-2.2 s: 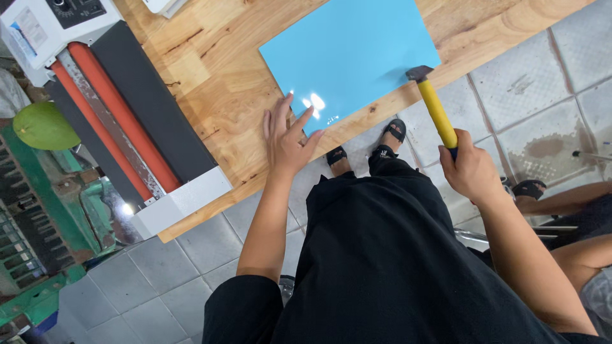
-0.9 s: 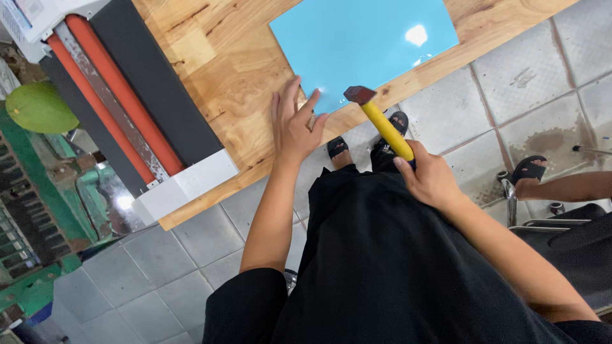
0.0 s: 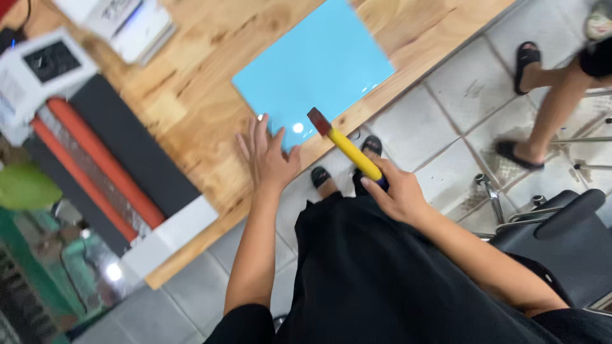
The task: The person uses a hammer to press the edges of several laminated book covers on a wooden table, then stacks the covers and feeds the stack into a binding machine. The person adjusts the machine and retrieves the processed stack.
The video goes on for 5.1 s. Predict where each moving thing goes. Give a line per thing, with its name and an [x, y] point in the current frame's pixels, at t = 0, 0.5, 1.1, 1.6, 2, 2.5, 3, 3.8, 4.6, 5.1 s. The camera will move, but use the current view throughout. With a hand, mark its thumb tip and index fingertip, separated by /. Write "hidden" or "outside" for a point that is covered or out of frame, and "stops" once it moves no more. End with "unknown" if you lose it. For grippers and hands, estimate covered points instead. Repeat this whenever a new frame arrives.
yellow-handled hammer: [350, 151] [440, 129] outside outside outside hidden hidden hidden hidden hidden
light blue laminated booklet: [314, 75] [316, 64] [329, 22] outside outside outside outside outside [373, 63] [364, 128]
stack of pink and blue booklets: hidden outside outside outside outside outside outside outside [376, 57] [364, 120]
left hand: [296, 149]/[284, 132] [309, 133]/[314, 105] [276, 75]/[292, 60] outside outside outside outside outside [314, 55]/[297, 75] [311, 149]/[299, 162]
right hand: [365, 180]/[371, 155] [420, 150]/[424, 161] outside outside outside unknown

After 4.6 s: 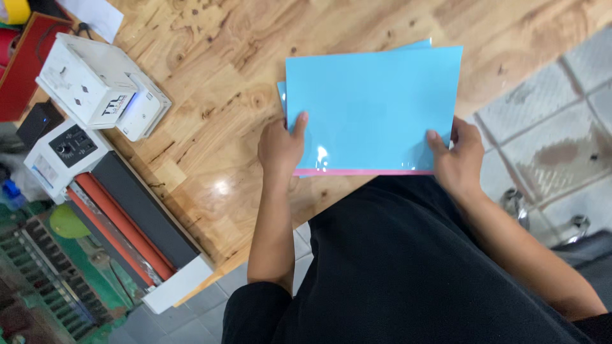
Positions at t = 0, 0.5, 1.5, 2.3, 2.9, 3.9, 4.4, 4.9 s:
light blue laminated booklet: [373, 111] [362, 174] [333, 173] [320, 129] [336, 141] [325, 167] [340, 138] [327, 143]
stack of pink and blue booklets: [371, 115] [356, 177] [313, 161] [292, 126] [308, 136] [301, 159] [310, 130] [302, 132]
left hand: [305, 113]/[292, 125] [302, 202]/[294, 207] [269, 188]/[250, 165] [275, 183]/[223, 151] [279, 176]/[236, 155] [278, 183]/[246, 160] [284, 175]/[243, 143] [271, 158]/[248, 142]
right hand: [430, 133]/[444, 119] [413, 161]/[417, 153] [381, 174]/[383, 141] [358, 141]/[371, 72] [360, 135]/[363, 91] [361, 166]/[358, 92] [372, 136]/[375, 90] [290, 202]/[207, 135]

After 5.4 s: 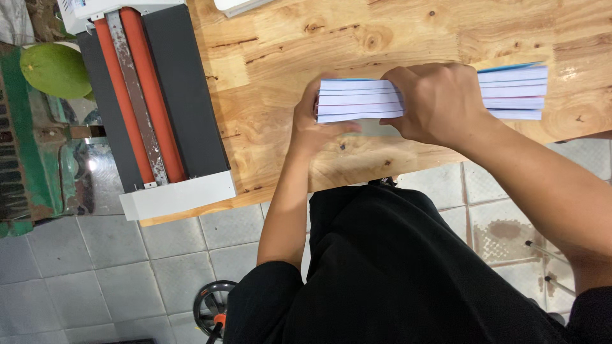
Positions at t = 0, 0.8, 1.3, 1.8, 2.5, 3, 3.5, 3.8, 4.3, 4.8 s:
light blue laminated booklet: hidden hidden hidden [412, 63] [383, 94] hidden hidden hidden hidden hidden
stack of pink and blue booklets: [430, 96] [434, 74] [434, 57] [418, 47] [383, 94] [444, 29] [411, 83] [408, 92] [413, 107] [412, 104]
left hand: [356, 128]/[325, 81] [379, 108]/[347, 60] [390, 99]/[364, 40] [384, 60]/[363, 44] [366, 80]/[350, 75] [410, 67]/[429, 47] [399, 148]/[415, 121] [392, 145]/[414, 125] [399, 132]/[436, 111] [402, 118]/[423, 94]
right hand: [386, 120]/[398, 83] [435, 104]/[456, 68] [430, 90]/[441, 66] [444, 59]/[453, 38] [400, 63]/[400, 64] [575, 16]/[475, 14] [483, 84]/[467, 76] [492, 142]/[504, 129] [455, 179]/[449, 172] [496, 157]/[448, 132]

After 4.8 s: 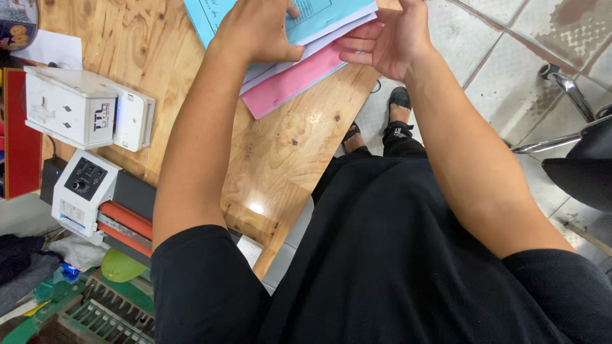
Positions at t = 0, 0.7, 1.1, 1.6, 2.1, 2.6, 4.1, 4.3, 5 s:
stack of pink and blue booklets: [292, 33] [293, 47] [345, 97] [350, 101] [305, 105] [323, 117] [532, 267] outside outside
left hand: [297, 53]/[291, 15] [199, 84]/[214, 101] [291, 135]/[283, 137] [301, 136]/[292, 140] [260, 156]/[245, 144] [273, 156]/[247, 143] [468, 281]/[514, 268] outside outside
right hand: outside/[351, 13] outside [426, 100]/[410, 97] [403, 111]/[404, 85] [364, 102]/[360, 86] [345, 103]/[351, 64] outside outside outside

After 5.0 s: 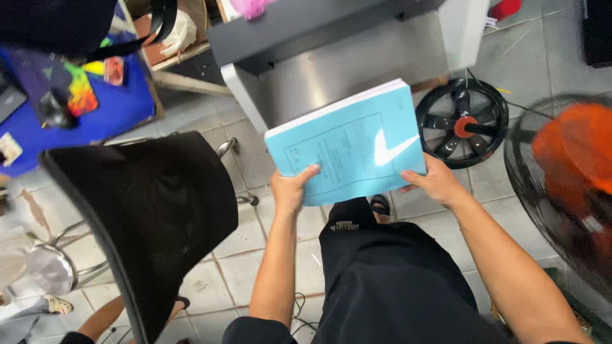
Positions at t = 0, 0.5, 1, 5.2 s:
stack of pink and blue booklets: [346, 145] [356, 110] [350, 98] [299, 43]
left hand: [319, 164]/[308, 153] [329, 122]/[311, 123] [324, 147]/[295, 128] [301, 41]/[283, 56]
right hand: [399, 170]/[396, 157] [399, 118]/[401, 111] [394, 86]/[392, 83] unknown

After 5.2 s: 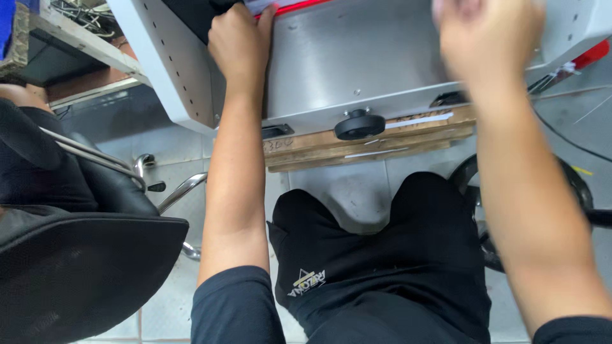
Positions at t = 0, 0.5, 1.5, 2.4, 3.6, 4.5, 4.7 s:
left hand: [275, 2]/[248, 21] [271, 14]/[249, 26] [262, 13]/[255, 25] [280, 18]/[268, 31] stops

